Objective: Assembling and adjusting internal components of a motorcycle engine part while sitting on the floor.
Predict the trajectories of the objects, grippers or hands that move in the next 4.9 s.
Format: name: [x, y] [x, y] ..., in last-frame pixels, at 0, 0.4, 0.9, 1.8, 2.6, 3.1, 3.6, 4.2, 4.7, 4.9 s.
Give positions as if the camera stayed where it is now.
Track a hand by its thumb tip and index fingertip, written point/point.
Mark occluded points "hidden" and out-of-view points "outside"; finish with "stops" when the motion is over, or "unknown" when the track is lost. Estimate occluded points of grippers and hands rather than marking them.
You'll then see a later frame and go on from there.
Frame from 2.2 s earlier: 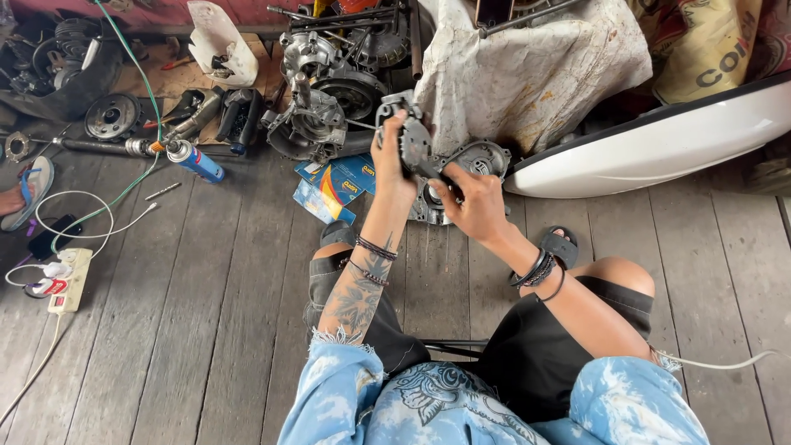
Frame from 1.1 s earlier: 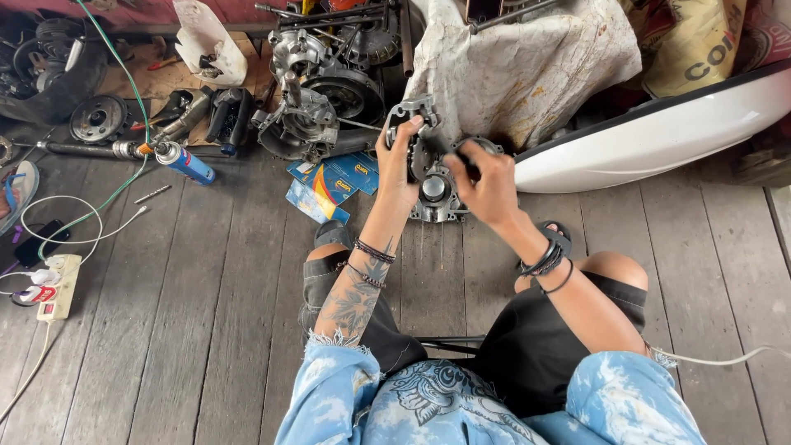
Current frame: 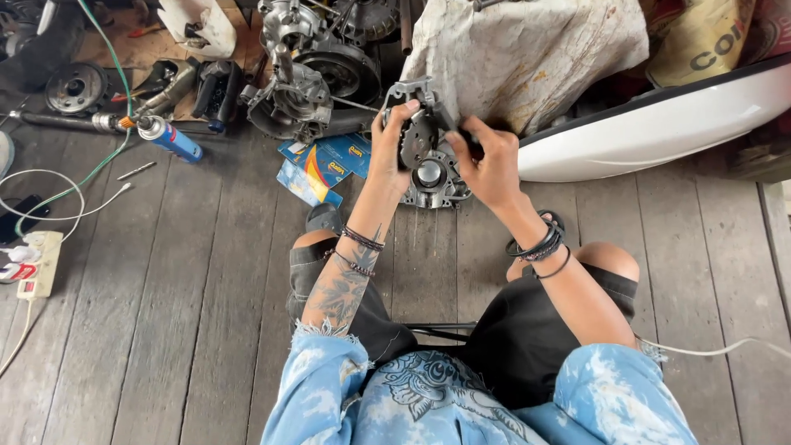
metal engine housing with sprocket: [413, 121] [400, 113] [426, 135] [432, 131] [434, 131] [443, 136] [431, 119] [425, 120] stops
small black cleaning brush: [462, 136] [476, 133] [485, 128] [474, 154] [480, 153] [489, 145] [476, 138] [470, 144] [477, 150] [476, 150]
left hand: [417, 106]/[402, 107] [392, 89]/[405, 94] [441, 120]/[421, 112] [437, 118]/[416, 107] [444, 110]/[426, 108] [454, 122]/[434, 116] [434, 105]/[413, 100] [413, 91]/[408, 90] [377, 97]/[420, 88] [377, 94]/[420, 86]
right hand: [448, 131]/[457, 140] [476, 133]/[465, 140] [459, 142]/[489, 127] [467, 125]/[467, 153] [470, 132]/[470, 162] [483, 118]/[479, 151] [470, 131]/[464, 165] [461, 133]/[462, 166] [463, 149]/[465, 174] [461, 142]/[477, 174]

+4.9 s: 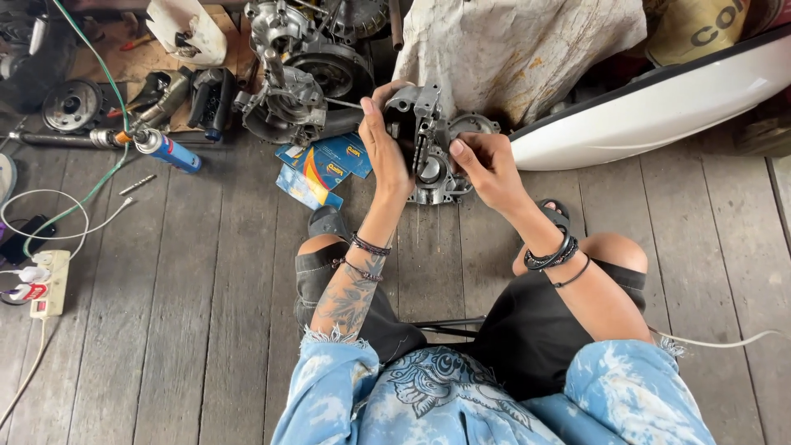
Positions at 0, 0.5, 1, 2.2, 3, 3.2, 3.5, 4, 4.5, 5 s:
metal engine housing with sprocket: [414, 127] [412, 126] [422, 134] [420, 137] [413, 133] [411, 131] [404, 133] [395, 127] [411, 131] [424, 136]
small black cleaning brush: [470, 151] [460, 167] [469, 148] [464, 156] [460, 152] [471, 146] [471, 146] [445, 165] [452, 166] [470, 152]
left hand: [365, 102]/[409, 89] [359, 106]/[405, 90] [382, 110]/[417, 95] [382, 108]/[418, 98] [375, 107]/[413, 93] [372, 105]/[410, 98] [358, 108]/[396, 102] [349, 102]/[390, 89] [371, 101]/[412, 94] [379, 104]/[419, 99]
right hand: [453, 144]/[472, 175] [453, 142]/[450, 176] [460, 142]/[463, 166] [456, 162]/[458, 170] [443, 163]/[455, 158] [454, 148]/[469, 156] [453, 145]/[467, 155] [423, 180]/[442, 165] [430, 181]/[446, 172] [451, 160]/[466, 161]

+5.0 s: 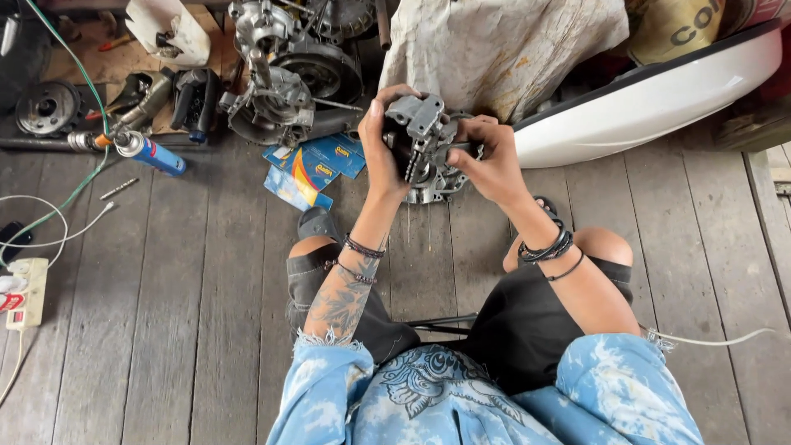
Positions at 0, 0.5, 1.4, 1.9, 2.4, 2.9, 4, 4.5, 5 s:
metal engine housing with sprocket: [415, 133] [422, 134] [414, 134] [389, 131] [381, 131] [390, 129] [408, 136] stops
small black cleaning brush: [461, 150] [470, 145] [464, 146] [439, 166] [444, 164] [462, 145] [461, 151] [471, 137] [464, 145]
left hand: [369, 101]/[410, 96] [417, 109]/[420, 100] [410, 107]/[417, 99] [365, 109]/[380, 93] [352, 117]/[370, 90] [359, 113]/[384, 88] [391, 107]/[415, 99] [396, 113]/[414, 97] [401, 103]/[413, 92]
right hand: [443, 158]/[457, 159] [451, 157]/[473, 152] [444, 161]/[469, 154] [419, 169]/[455, 175] [426, 172]/[447, 175] [435, 141]/[477, 155] [442, 155]/[485, 158] [454, 134]/[480, 156] [442, 151]/[462, 161]

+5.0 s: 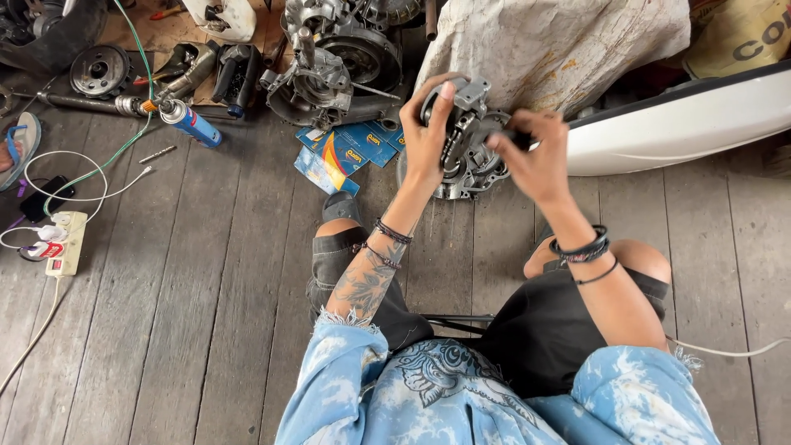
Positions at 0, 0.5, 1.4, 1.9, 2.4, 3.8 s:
small black cleaning brush: [509, 137] [492, 161] [503, 142] [504, 149] [505, 143] [504, 141]
right hand: [487, 141]/[504, 154] [469, 174]/[488, 169] [480, 155]/[500, 141] [472, 162]/[500, 147] [480, 155]/[500, 141] [472, 152]/[504, 137]

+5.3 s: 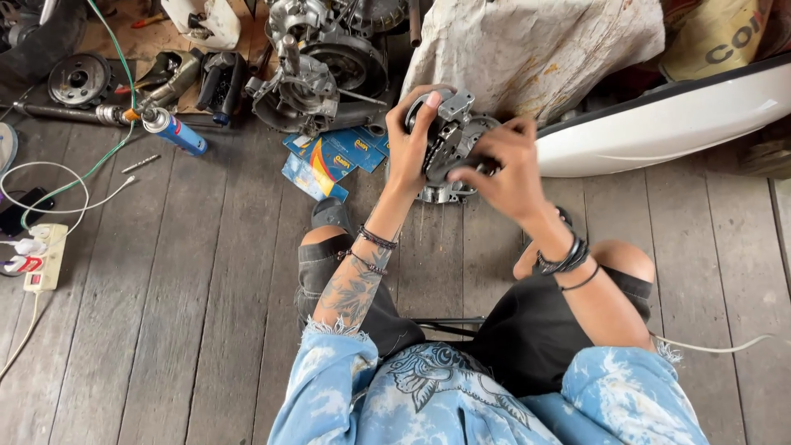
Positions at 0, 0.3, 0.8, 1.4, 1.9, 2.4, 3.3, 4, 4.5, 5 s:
metal engine housing with sprocket: [442, 131] [442, 129] [443, 129] [443, 129] [451, 130] [455, 131] [433, 123] [450, 127] [459, 131] [474, 140]
small black cleaning brush: [473, 166] [467, 170] [492, 138] [469, 165] [504, 135] [493, 151] [471, 170] [512, 130] [528, 123] [546, 113]
left hand: [438, 94]/[453, 97] [439, 93]/[454, 96] [439, 96]/[451, 94] [443, 86]/[434, 81] [457, 94]/[442, 93] [444, 83]/[441, 92] [441, 102]/[435, 83] [445, 95]/[434, 101] [466, 103]/[468, 97] [505, 147]/[484, 106]
right hand: [450, 180]/[467, 168] [443, 189]/[468, 173] [468, 151]/[488, 140] [441, 179]/[469, 166] [473, 137]/[496, 136] [467, 150]/[482, 164] [466, 151]/[466, 181] [484, 130]/[509, 130] [513, 117]/[524, 124] [540, 116]/[531, 115]

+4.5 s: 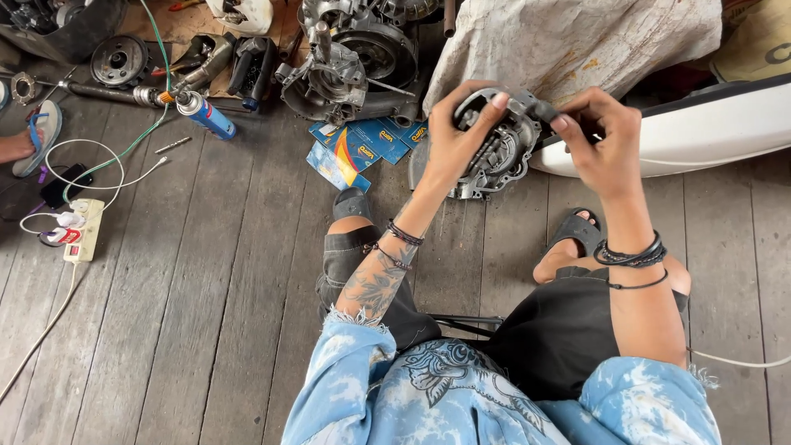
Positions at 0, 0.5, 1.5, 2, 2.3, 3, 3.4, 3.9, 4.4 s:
metal engine housing with sprocket: [493, 127] [508, 137] [502, 139] [503, 146] [501, 165] [503, 159] [504, 142] stops
small black cleaning brush: [566, 121] [587, 111] [581, 128] [587, 125] [581, 136] [577, 141] [568, 130] [567, 126] [571, 117]
left hand: [503, 99]/[505, 92] [541, 146]/[521, 102] [527, 137]/[514, 105] [509, 123]/[520, 114] [519, 137]/[531, 148] [508, 131]/[528, 128] [512, 113]/[515, 112] [493, 95]/[517, 104] [491, 90]/[514, 106]
right hand: [550, 115]/[561, 122] [580, 115]/[569, 113] [557, 150]/[567, 131] [549, 141]/[574, 126] [544, 170]/[560, 141] [550, 173]/[560, 149] [550, 156]/[556, 129] [538, 150]/[556, 123] [536, 131]/[556, 118]

